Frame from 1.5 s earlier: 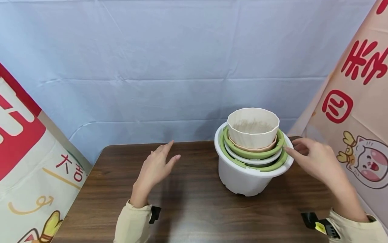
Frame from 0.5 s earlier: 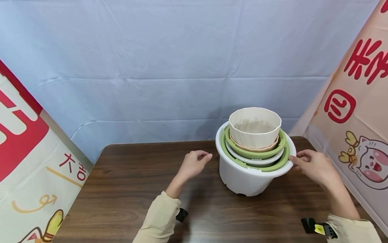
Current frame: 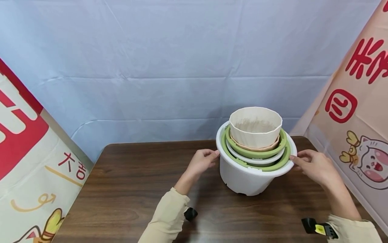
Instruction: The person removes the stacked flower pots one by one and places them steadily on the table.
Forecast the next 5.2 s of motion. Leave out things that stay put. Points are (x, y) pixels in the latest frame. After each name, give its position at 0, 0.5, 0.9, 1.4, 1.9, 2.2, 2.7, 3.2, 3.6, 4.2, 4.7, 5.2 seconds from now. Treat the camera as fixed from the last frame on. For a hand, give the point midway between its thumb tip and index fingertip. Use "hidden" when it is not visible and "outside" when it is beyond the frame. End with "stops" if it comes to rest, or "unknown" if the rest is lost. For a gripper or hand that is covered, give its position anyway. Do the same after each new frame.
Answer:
right hand: (298, 156) (297, 156) (298, 156) (299, 144) (293, 130) (291, 126) (286, 123) stops

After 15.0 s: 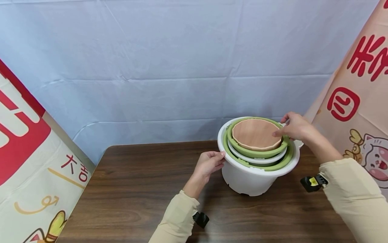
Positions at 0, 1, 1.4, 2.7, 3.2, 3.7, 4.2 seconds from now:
peach faceted flower pot: (257, 135) (259, 135) (259, 134) (260, 133) (260, 132) (261, 131) (263, 128)
right hand: (281, 129) (284, 128) (285, 127) (287, 124) (287, 124) (289, 124) (292, 119)

